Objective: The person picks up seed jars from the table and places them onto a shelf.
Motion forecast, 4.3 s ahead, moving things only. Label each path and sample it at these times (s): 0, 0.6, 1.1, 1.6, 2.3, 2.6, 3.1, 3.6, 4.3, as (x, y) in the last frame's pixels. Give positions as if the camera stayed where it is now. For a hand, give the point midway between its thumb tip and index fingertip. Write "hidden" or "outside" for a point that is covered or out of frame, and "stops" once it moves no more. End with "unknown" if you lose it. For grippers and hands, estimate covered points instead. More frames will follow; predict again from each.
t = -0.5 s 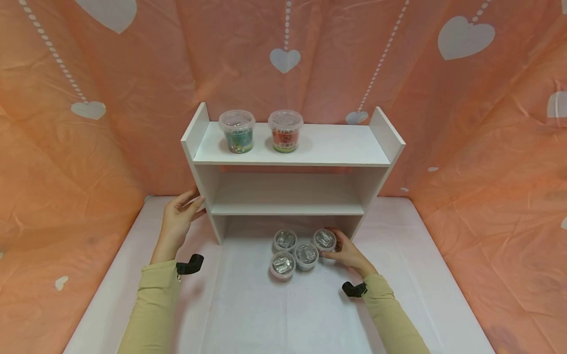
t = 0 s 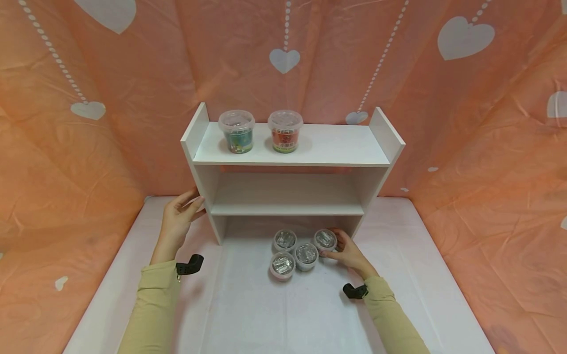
clear seed jar with red label: (325, 242) (329, 242) (332, 243) (332, 244) (331, 238) (329, 237) (329, 226) (335, 207) (337, 182)
right hand: (322, 243) (327, 242) (330, 243) (330, 244) (327, 239) (325, 237) (325, 226) (332, 206) (333, 179)

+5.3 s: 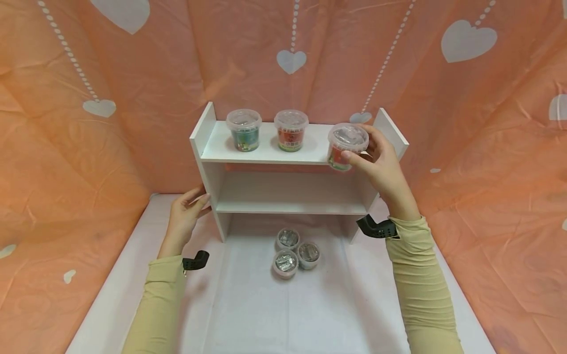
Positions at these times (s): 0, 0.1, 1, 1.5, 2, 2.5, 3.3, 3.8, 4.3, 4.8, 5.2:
clear seed jar with red label: (346, 147) (347, 145) (344, 137) (339, 134) stops
right hand: (343, 141) (343, 139) (341, 128) (338, 126) (334, 124) (337, 126) (358, 133) (360, 143) (353, 160) (344, 181) (337, 193)

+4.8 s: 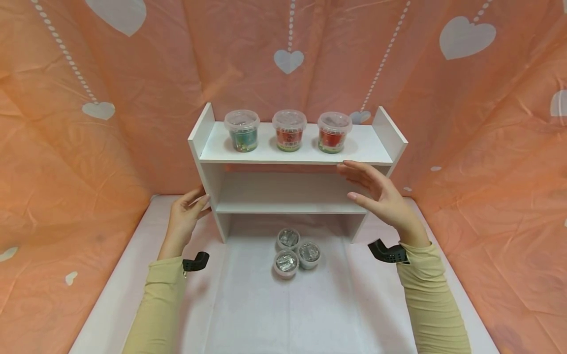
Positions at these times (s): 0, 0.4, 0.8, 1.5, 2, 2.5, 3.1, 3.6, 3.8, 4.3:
right hand: (343, 180) (335, 193) (329, 207) (320, 228) (315, 238) (313, 241) (311, 246) (309, 249) stops

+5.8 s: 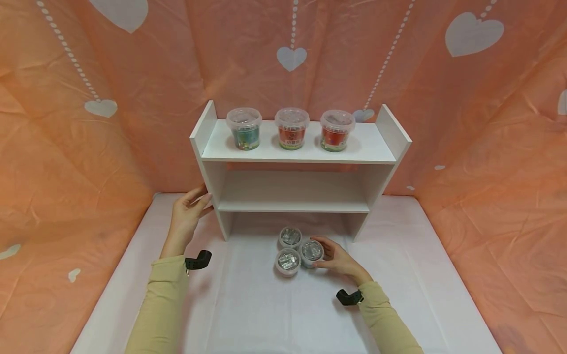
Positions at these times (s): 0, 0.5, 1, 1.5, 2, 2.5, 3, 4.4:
clear seed jar with light blue label: (312, 254) (315, 253) (317, 252) (319, 251) (320, 250) (321, 248) (319, 243) (299, 220)
right hand: (308, 252) (312, 251) (314, 250) (317, 249) (318, 248) (318, 245) (316, 240) (295, 217)

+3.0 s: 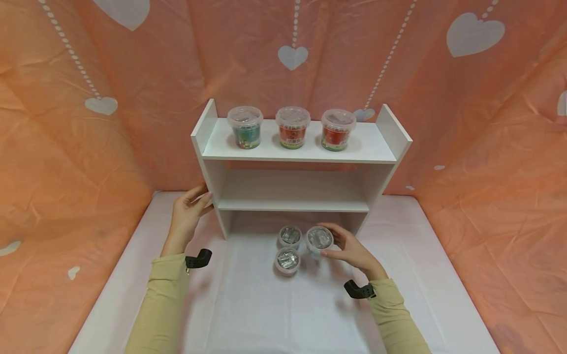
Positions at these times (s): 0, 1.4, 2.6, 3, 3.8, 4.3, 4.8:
clear seed jar with light blue label: (319, 242) (299, 219) (277, 198) (268, 192) (261, 187) (257, 187) (256, 187)
right hand: (316, 239) (295, 216) (278, 195) (268, 189) (261, 183) stops

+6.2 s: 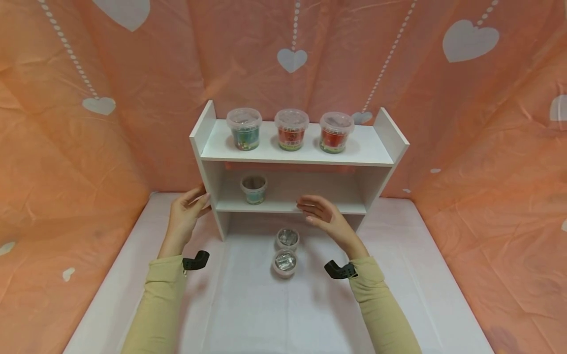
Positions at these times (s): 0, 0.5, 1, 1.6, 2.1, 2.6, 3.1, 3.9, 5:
clear seed jar with silver packet under the lid: (287, 240) (287, 240) (287, 240) (287, 240) (287, 240) (287, 240) (288, 239) (291, 239) (312, 242)
right hand: (300, 209) (309, 223) (311, 233) (304, 236) (297, 238) (290, 237) (289, 237) (290, 237) (313, 241)

